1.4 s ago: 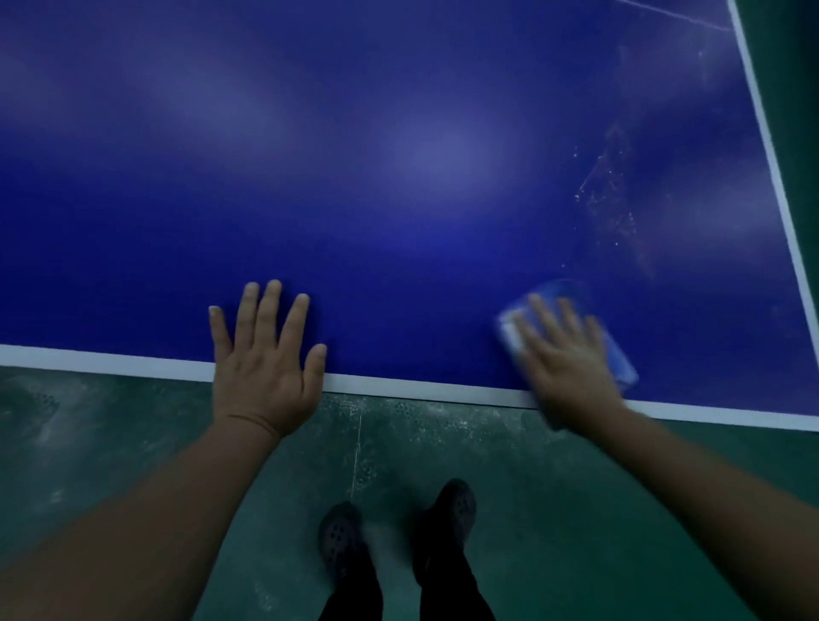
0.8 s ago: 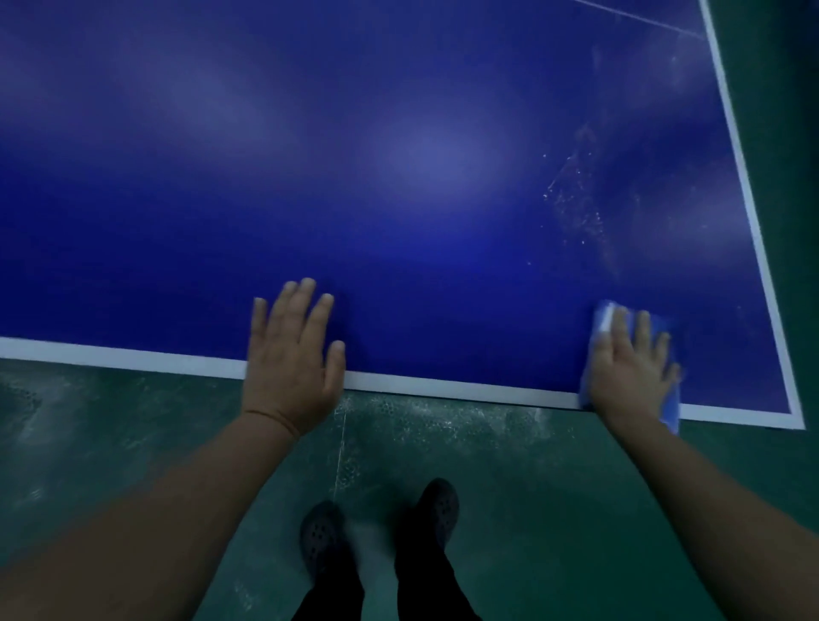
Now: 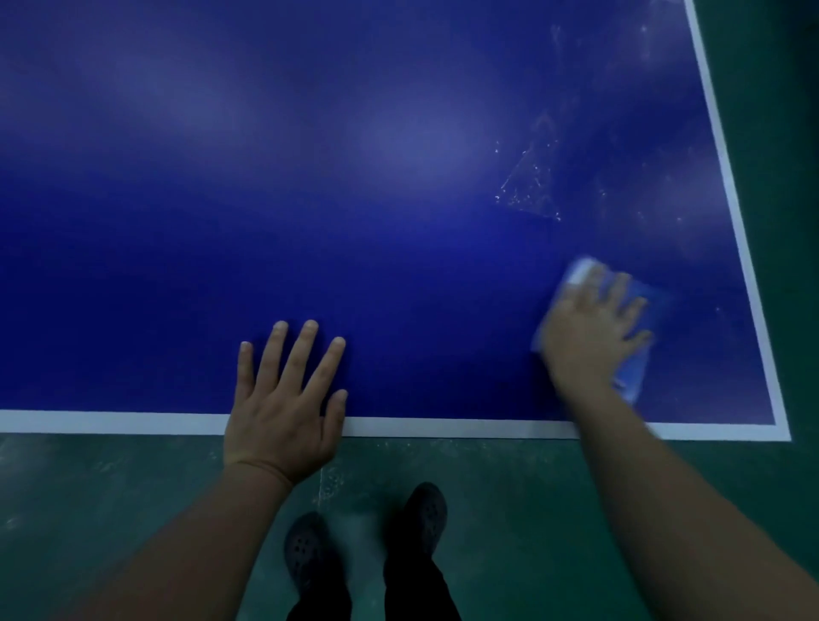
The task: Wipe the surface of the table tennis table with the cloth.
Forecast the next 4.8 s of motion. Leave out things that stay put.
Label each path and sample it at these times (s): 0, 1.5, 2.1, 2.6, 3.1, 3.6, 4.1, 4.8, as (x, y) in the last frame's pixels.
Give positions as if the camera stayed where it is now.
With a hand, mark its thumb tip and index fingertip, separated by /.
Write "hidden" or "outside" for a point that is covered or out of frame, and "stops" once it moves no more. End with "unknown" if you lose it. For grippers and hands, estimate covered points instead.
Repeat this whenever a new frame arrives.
folded blue cloth: (599, 330) (760, 321) (752, 358) (752, 324) (653, 334) (737, 377) (621, 323) (712, 200)
left hand: (337, 390)/(329, 339) (536, 386)/(508, 338) (533, 386)/(504, 341) (535, 385)/(504, 340) (537, 382)/(507, 333) (540, 382)/(506, 335) (523, 384)/(488, 342) (532, 370)/(481, 341)
right hand: (576, 294)/(601, 273) (735, 292)/(748, 266) (712, 341)/(716, 306) (717, 308)/(719, 276) (615, 322)/(617, 285) (704, 348)/(712, 317) (579, 317)/(576, 277) (688, 179)/(690, 157)

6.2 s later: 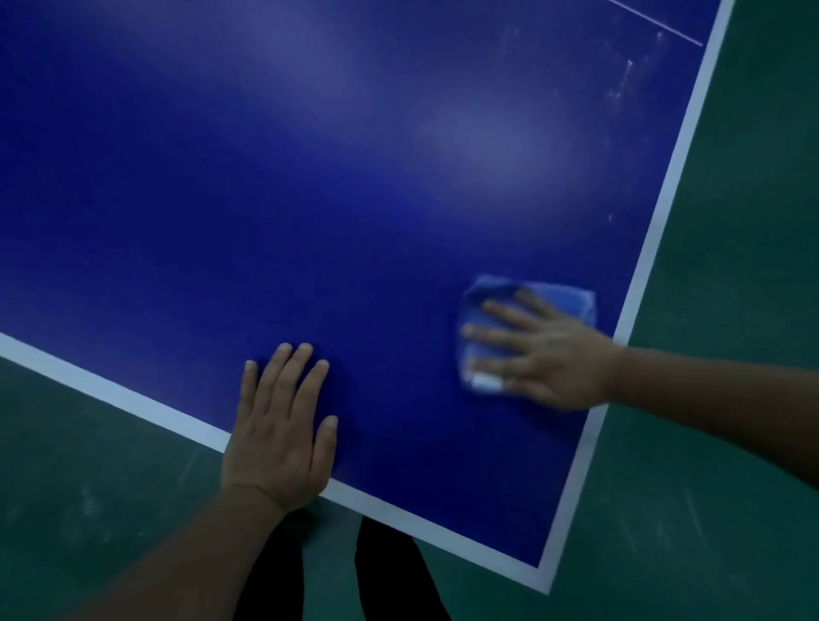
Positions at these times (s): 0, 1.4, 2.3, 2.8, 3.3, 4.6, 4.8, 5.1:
folded blue cloth: (525, 337) (554, 445) (560, 240) (652, 178) (659, 167) (640, 146) (512, 223) (670, 128)
left hand: (329, 411)/(315, 362) (333, 417)/(322, 362) (383, 422)/(337, 388) (476, 404)/(434, 368) (477, 402)/(415, 374) (461, 352)/(409, 335) stops
right hand: (498, 376)/(461, 349) (504, 448)/(502, 398) (518, 241)/(509, 202) (617, 171)/(614, 135) (627, 155)/(626, 120) (607, 117)/(615, 94) (482, 246)/(460, 211) (638, 114)/(637, 84)

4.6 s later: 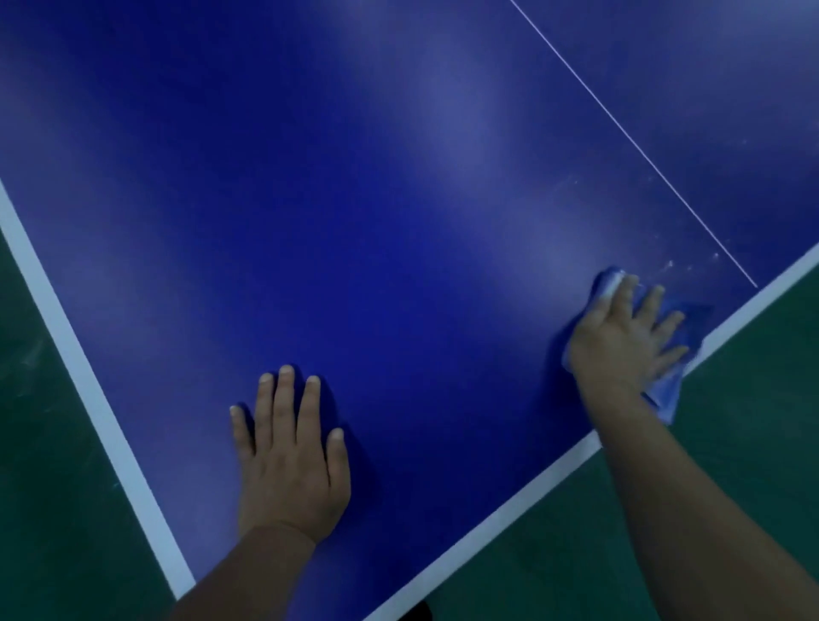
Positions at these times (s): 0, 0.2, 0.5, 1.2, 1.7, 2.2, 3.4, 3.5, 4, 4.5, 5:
folded blue cloth: (633, 343) (463, 340) (673, 343) (554, 351) (549, 293) (630, 189) (535, 196) (505, 156) (641, 223) (726, 262) (754, 271)
left hand: (333, 429)/(306, 383) (333, 427)/(306, 381) (332, 430)/(305, 382) (333, 430)/(307, 378) (425, 374)/(395, 338) (442, 351)/(411, 318) (438, 351)/(405, 315) (436, 355)/(404, 317) (442, 350)/(406, 318) (449, 348)/(409, 318) (455, 346)/(412, 312)
right hand: (611, 298)/(636, 283) (421, 344)/(424, 302) (644, 313)/(661, 285) (511, 342)/(517, 303) (507, 292)/(503, 259) (610, 161)/(620, 141) (502, 188)/(499, 160) (472, 151)/(466, 124) (617, 200)/(630, 177) (692, 239)/(703, 212) (722, 250)/(726, 223)

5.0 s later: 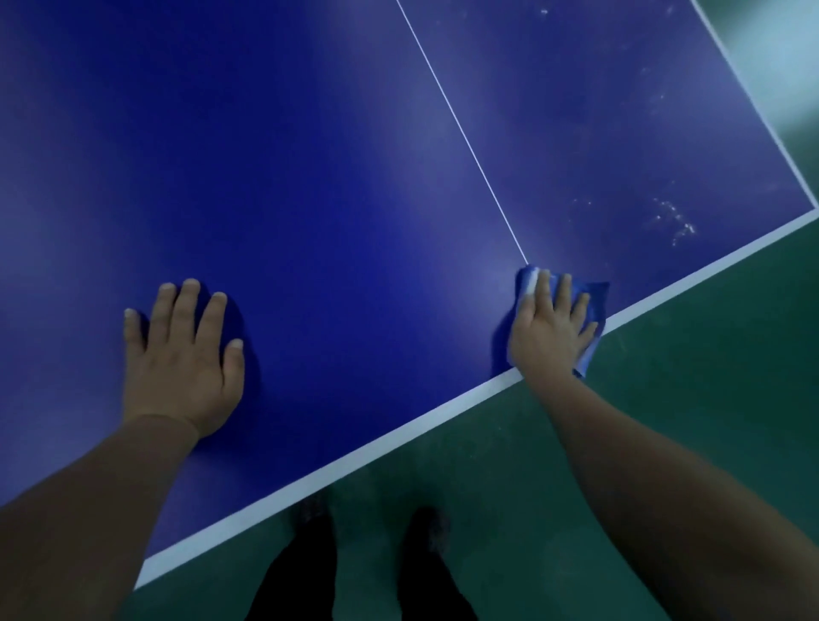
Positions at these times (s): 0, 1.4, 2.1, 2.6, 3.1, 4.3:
folded blue cloth: (558, 320) (574, 277) (541, 250) (659, 249) (628, 246) (605, 184)
left hand: (233, 338)/(209, 298) (480, 349)/(440, 320) (426, 396)/(384, 371) (482, 352)/(442, 323) (492, 329)/(453, 305) (492, 331)/(453, 306)
right hand: (533, 295)/(548, 271) (545, 292)/(527, 267) (514, 267)/(487, 244) (634, 239)/(624, 214) (601, 238)/(592, 213) (577, 183)/(568, 155)

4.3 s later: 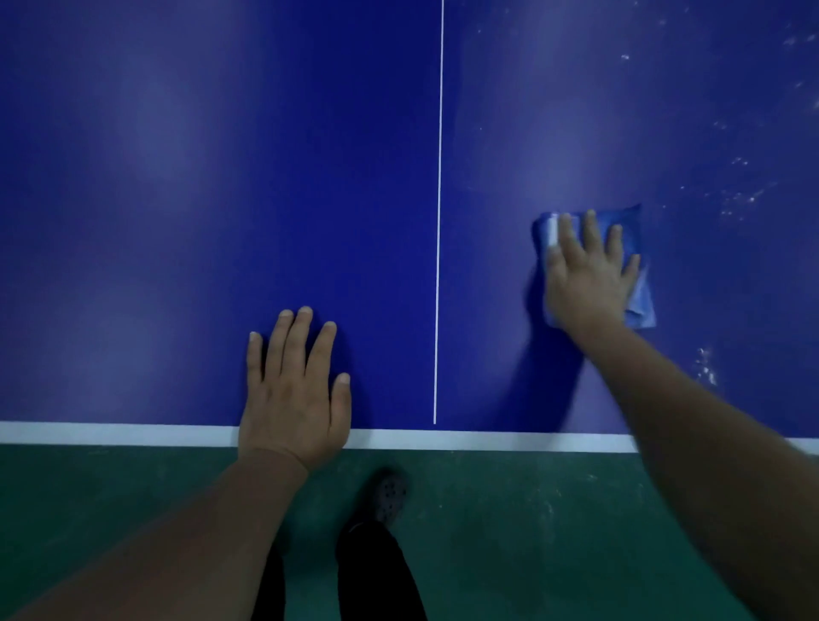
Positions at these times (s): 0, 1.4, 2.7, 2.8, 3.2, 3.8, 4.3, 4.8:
folded blue cloth: (595, 269) (476, 200) (525, 130) (639, 144) (539, 147) (448, 116) (674, 114) (691, 112)
left hand: (338, 373)/(320, 327) (347, 217)/(332, 181) (349, 223)/(336, 195) (349, 225)/(336, 196) (348, 227)/(335, 198) (349, 229)/(336, 197) (351, 224)/(333, 196) (473, 267)/(438, 249)
right hand: (555, 253)/(564, 219) (442, 201)/(440, 167) (493, 134)/(498, 95) (614, 134)/(637, 103) (504, 149)/(507, 117) (411, 99)/(418, 77) (652, 87)/(669, 75) (667, 96)/(677, 68)

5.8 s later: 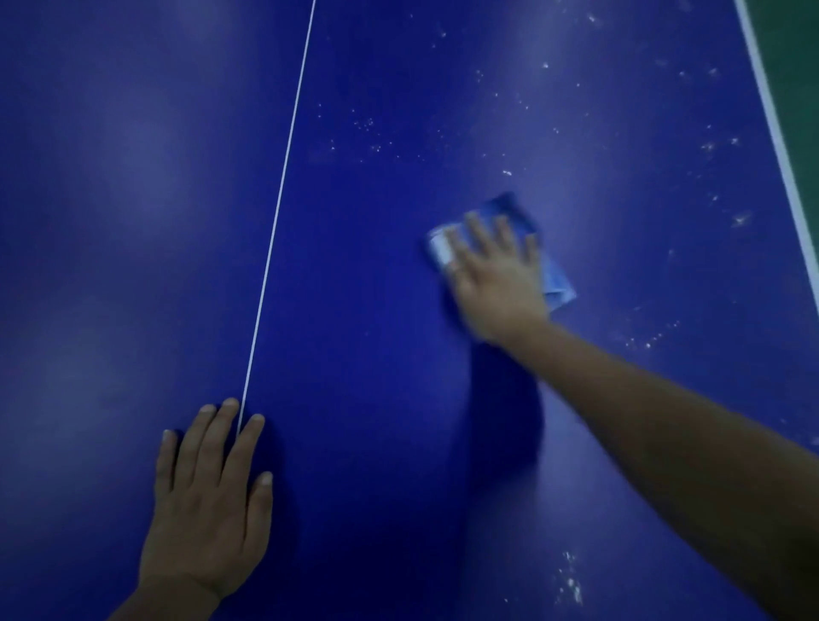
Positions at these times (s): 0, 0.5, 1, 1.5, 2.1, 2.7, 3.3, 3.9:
folded blue cloth: (499, 265) (489, 420) (408, 391) (337, 474) (431, 397) (476, 424) (465, 520) (642, 609)
left hand: (266, 464)/(247, 421) (259, 472)/(250, 421) (257, 474)/(242, 414) (204, 587)/(194, 519) (212, 585)/(204, 523) (208, 591)/(199, 525) outside/(185, 559) outside/(193, 571)
right hand: (459, 268)/(453, 231) (462, 457)/(432, 424) (377, 431)/(347, 396) (311, 535)/(275, 508) (401, 438)/(372, 399) (434, 447)/(414, 402) (419, 543)/(399, 482) (611, 579)/(624, 522)

